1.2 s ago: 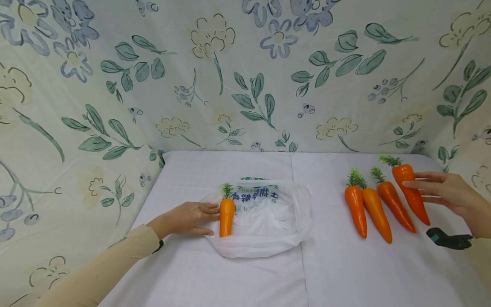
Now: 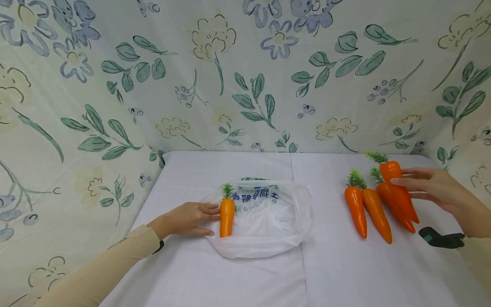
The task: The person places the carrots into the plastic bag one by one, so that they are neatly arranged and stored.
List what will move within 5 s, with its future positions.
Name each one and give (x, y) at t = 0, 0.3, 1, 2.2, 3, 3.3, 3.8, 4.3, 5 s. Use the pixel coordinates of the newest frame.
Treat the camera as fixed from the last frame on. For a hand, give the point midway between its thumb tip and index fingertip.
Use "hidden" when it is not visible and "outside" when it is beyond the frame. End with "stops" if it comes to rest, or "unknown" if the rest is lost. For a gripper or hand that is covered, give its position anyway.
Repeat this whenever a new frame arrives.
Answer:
orange toy carrot: (398, 188) (389, 187) (364, 188) (320, 189) (285, 198) (274, 203) (261, 212) (259, 215) (256, 213)
right hand: (404, 176) (395, 174) (366, 174) (318, 176) (282, 188) (270, 194) (259, 204) stops

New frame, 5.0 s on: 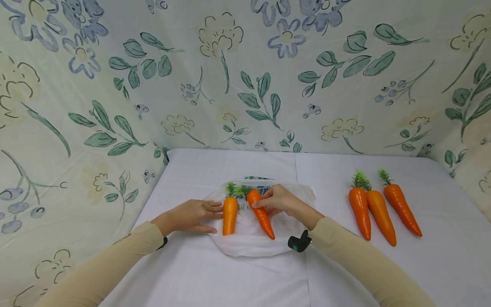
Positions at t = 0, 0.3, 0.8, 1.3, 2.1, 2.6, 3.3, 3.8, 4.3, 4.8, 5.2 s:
orange toy carrot: (260, 212) (258, 210) (255, 209) (251, 207) (245, 209) (243, 210) (243, 212) stops
right hand: (261, 206) (260, 203) (257, 202) (255, 201) (249, 204) (248, 208) (248, 209) (250, 209) (255, 202) (263, 187) (275, 178)

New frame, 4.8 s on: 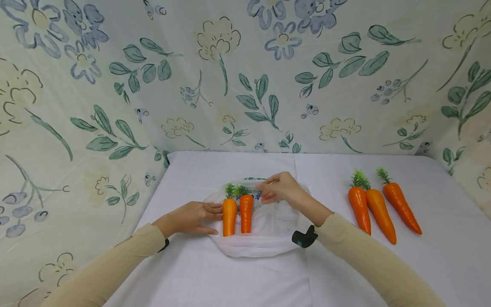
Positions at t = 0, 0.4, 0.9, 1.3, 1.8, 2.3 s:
right hand: (262, 187) (274, 178) (301, 166) (325, 162) (360, 162) (386, 167)

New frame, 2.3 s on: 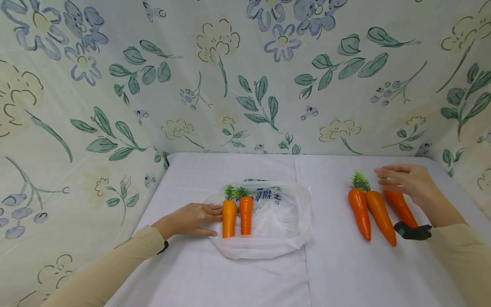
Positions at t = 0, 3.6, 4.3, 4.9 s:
orange toy carrot: (400, 207) hidden (390, 207) (362, 205)

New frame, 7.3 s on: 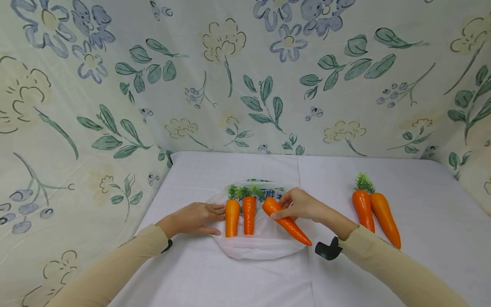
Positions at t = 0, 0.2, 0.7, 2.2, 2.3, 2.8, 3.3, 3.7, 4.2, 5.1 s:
orange toy carrot: (285, 220) (284, 221) (280, 217) (265, 211) stops
right hand: (279, 214) (278, 215) (276, 212) (266, 207) (266, 207) (266, 207) (264, 210) (264, 210) (266, 212) (272, 205)

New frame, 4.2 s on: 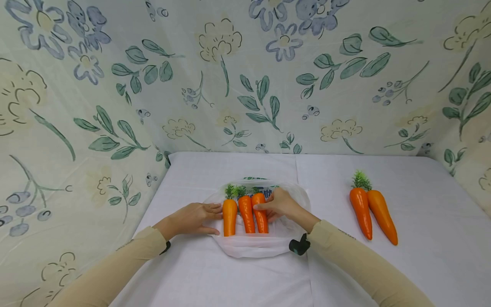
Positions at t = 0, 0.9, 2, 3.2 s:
right hand: (264, 211) (270, 204) (305, 174) (371, 177)

